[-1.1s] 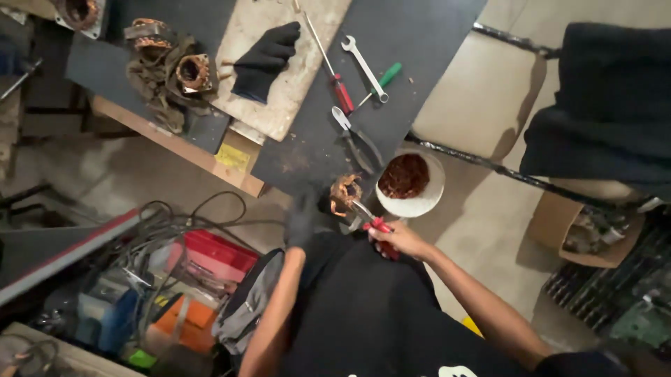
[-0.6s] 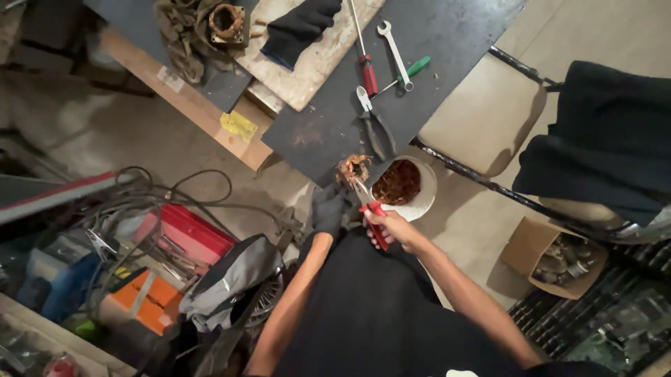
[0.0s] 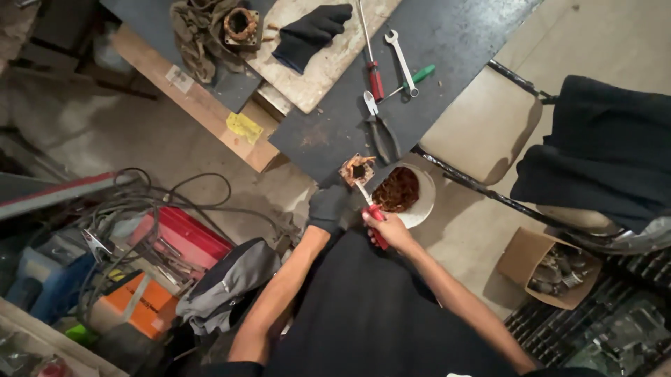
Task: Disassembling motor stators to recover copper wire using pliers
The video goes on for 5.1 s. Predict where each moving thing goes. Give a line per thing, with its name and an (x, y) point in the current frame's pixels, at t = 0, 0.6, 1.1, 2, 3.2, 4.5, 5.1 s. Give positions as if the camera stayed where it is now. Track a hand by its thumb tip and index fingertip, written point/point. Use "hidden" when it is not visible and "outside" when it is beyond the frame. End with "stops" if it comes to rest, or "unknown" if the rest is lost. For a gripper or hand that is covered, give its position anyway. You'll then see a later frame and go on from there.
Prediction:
red-handled pliers: (373, 212) (362, 207) (365, 209) (360, 206) (358, 207) (382, 222) (377, 218)
small stator with copper windings: (358, 171) (354, 169) (355, 167) (354, 169) (364, 169) (379, 189) (383, 180)
left hand: (345, 192)/(340, 189) (340, 191)/(335, 195) (331, 179)/(330, 168) (328, 155)/(320, 152) (373, 154)/(380, 116) (389, 161)/(380, 125) (380, 165)/(381, 123)
right hand: (361, 215)/(364, 223) (354, 215)/(356, 218) (355, 214)/(355, 220) (351, 212)/(354, 213) (358, 216)/(363, 212) (381, 231)/(385, 230) (376, 229)/(381, 222)

